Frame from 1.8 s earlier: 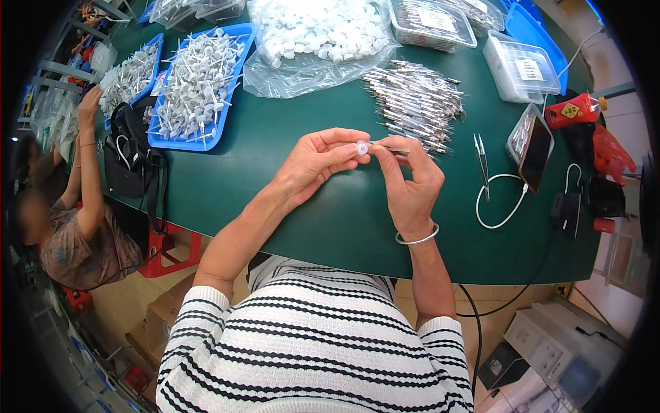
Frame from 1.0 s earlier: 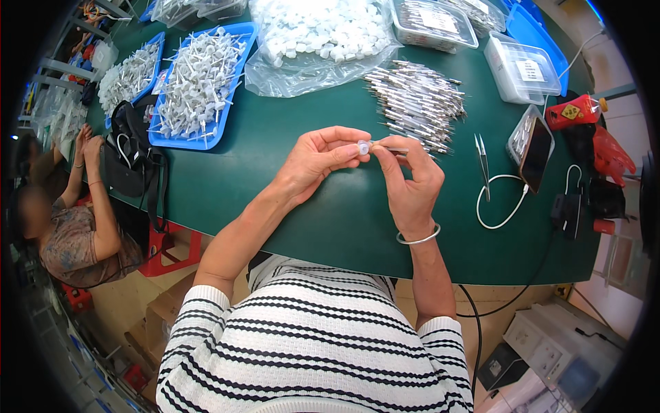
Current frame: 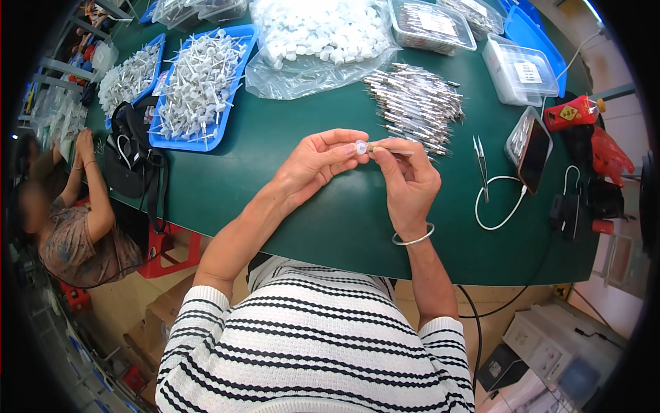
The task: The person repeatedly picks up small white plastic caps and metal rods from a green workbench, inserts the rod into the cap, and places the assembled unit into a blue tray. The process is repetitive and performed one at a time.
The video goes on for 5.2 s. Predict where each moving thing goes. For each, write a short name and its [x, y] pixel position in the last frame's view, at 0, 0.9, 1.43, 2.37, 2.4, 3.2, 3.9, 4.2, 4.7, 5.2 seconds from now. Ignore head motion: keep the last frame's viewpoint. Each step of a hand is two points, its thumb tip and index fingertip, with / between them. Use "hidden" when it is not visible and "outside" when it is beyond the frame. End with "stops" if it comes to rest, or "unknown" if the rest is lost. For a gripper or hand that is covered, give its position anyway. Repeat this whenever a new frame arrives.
thin metal rod with white sleeve: [391, 152] [389, 154] [391, 153] [388, 153] [388, 153] [386, 149] [371, 151] [370, 153] [371, 159] [374, 162]
left hand: [352, 144]/[363, 137] [352, 147]/[362, 136] [353, 148]/[363, 137] [354, 150]/[361, 137] [355, 150]/[361, 137] [355, 152]/[355, 123] [351, 149]/[355, 136] [353, 150]/[357, 137] [357, 160]/[359, 147] [360, 167]/[362, 153]
right hand: [379, 151]/[382, 143] [377, 153]/[382, 145] [377, 153]/[383, 147] [371, 153]/[374, 145] [371, 153]/[374, 144] [378, 152]/[378, 138] [372, 156]/[378, 154] [370, 159]/[377, 159] [370, 162]/[373, 161] [369, 162]/[371, 162]

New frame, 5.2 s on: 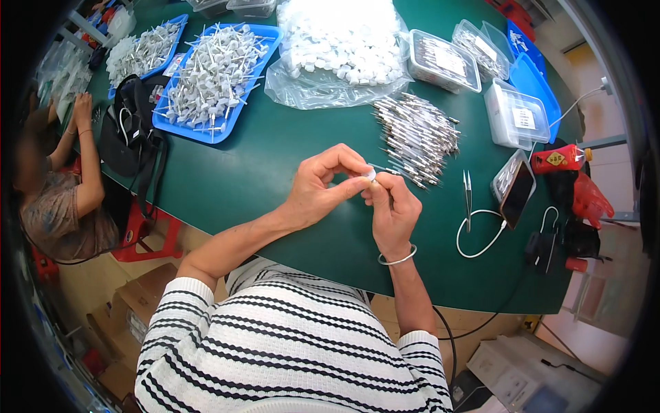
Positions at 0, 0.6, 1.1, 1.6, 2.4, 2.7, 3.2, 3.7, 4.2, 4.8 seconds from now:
small white plastic cap: [370, 176] [373, 181] [370, 191] [352, 217] [164, 109] hidden hidden hidden hidden hidden
small white plastic cap: hidden hidden hidden hidden hidden hidden hidden [340, 75] [373, 162] [373, 163]
left hand: [363, 185]/[366, 172] [361, 186]/[366, 175] [368, 189]/[371, 179] [355, 211]/[354, 213] [175, 100]/[171, 96] [188, 95]/[188, 87] [339, 78]/[336, 75] [337, 77]/[337, 73] [370, 159]/[374, 154] [369, 159]/[378, 157]
right hand: [371, 182]/[372, 182] [373, 185]/[367, 182] [372, 189]/[369, 192] [358, 216]/[356, 217] [429, 171]/[427, 168] [407, 181]/[409, 174] [406, 170]/[410, 166] [421, 164]/[414, 157] [412, 167]/[406, 159] [416, 168]/[417, 161]

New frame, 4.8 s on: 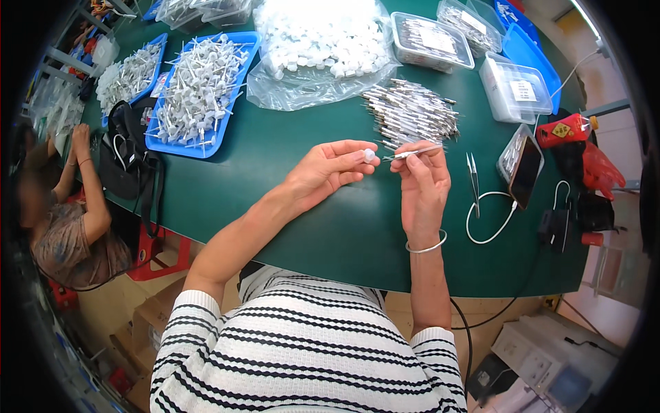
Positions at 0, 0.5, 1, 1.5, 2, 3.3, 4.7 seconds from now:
small white plastic cap: [368, 156] [369, 162] [366, 163] [366, 164] [364, 165] stops
thin metal rod with white sleeve: [415, 152] [406, 161] [402, 160] [397, 163] [394, 165] stops
left hand: [362, 153]/[373, 149] [361, 160]/[371, 152] [358, 153]/[369, 154] [358, 153]/[370, 155] [357, 153]/[368, 156] stops
right hand: [413, 157]/[412, 149] [402, 163]/[404, 154] [393, 165]/[398, 155] [386, 166]/[391, 160] [384, 168]/[388, 161] [379, 169]/[384, 162] [377, 168]/[385, 162]

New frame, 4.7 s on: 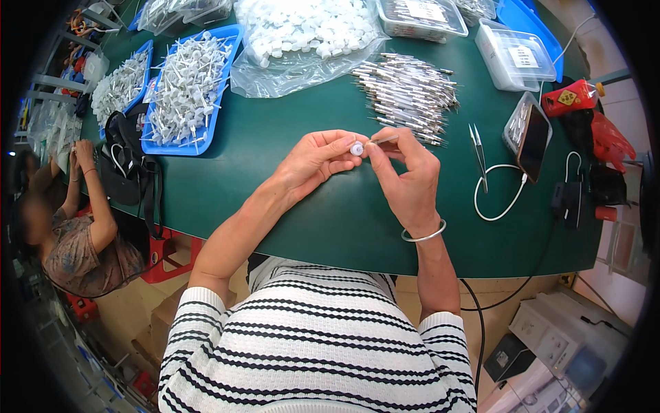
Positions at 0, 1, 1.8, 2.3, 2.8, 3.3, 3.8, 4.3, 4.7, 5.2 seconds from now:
small white plastic cap: [357, 149] [357, 149] [358, 149] [359, 141] [362, 146] [362, 150] [365, 147] [377, 159] [376, 158] [369, 191]
thin metal rod with white sleeve: [384, 140] [383, 143] [379, 149] [370, 148] [371, 150] [369, 154] [374, 152] hidden hidden hidden
left hand: [350, 136]/[362, 141] [351, 135]/[362, 142] [351, 135]/[361, 140] [350, 138]/[358, 128] [353, 148]/[361, 136] [353, 152]/[357, 145] [358, 156]/[358, 134] [367, 166]/[374, 158] [367, 165]/[371, 153] [360, 184]/[364, 174]
right hand: [371, 147]/[379, 140] [372, 148]/[376, 141] [371, 151]/[373, 142] [374, 157]/[376, 146] [372, 153]/[377, 153] [370, 159]/[377, 160] [371, 158]/[370, 153] [380, 162]/[377, 165] [380, 159]/[376, 166] [375, 181]/[375, 192]

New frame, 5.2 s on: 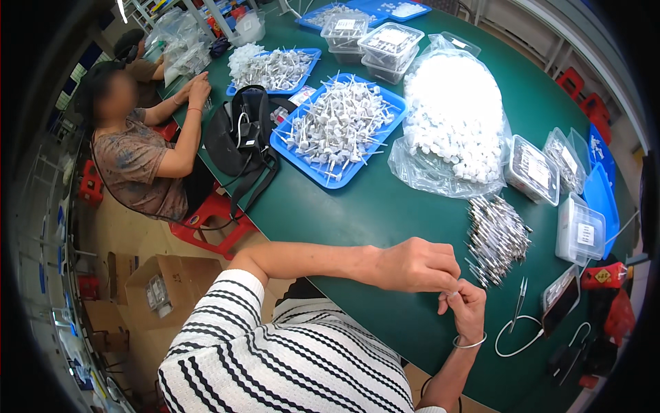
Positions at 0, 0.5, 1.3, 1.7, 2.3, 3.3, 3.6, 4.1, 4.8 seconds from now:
small white plastic cap: [449, 296] [433, 317] [435, 304] [428, 312] [434, 310] [384, 199] [313, 112] hidden hidden
left hand: [445, 288]/[454, 284] [436, 313]/[440, 309] [440, 301]/[433, 298] [433, 305]/[427, 305] [436, 305]/[436, 307] [378, 211]/[388, 194] [320, 116]/[317, 104] [367, 127]/[372, 113] [455, 169]/[454, 164]
right hand: [449, 290]/[442, 297] [431, 316]/[427, 318] [430, 308]/[425, 308] [424, 317]/[423, 313] [432, 307]/[428, 309] [479, 288]/[482, 282] [483, 289]/[487, 285] [487, 286]/[490, 284] [494, 270]/[498, 262]

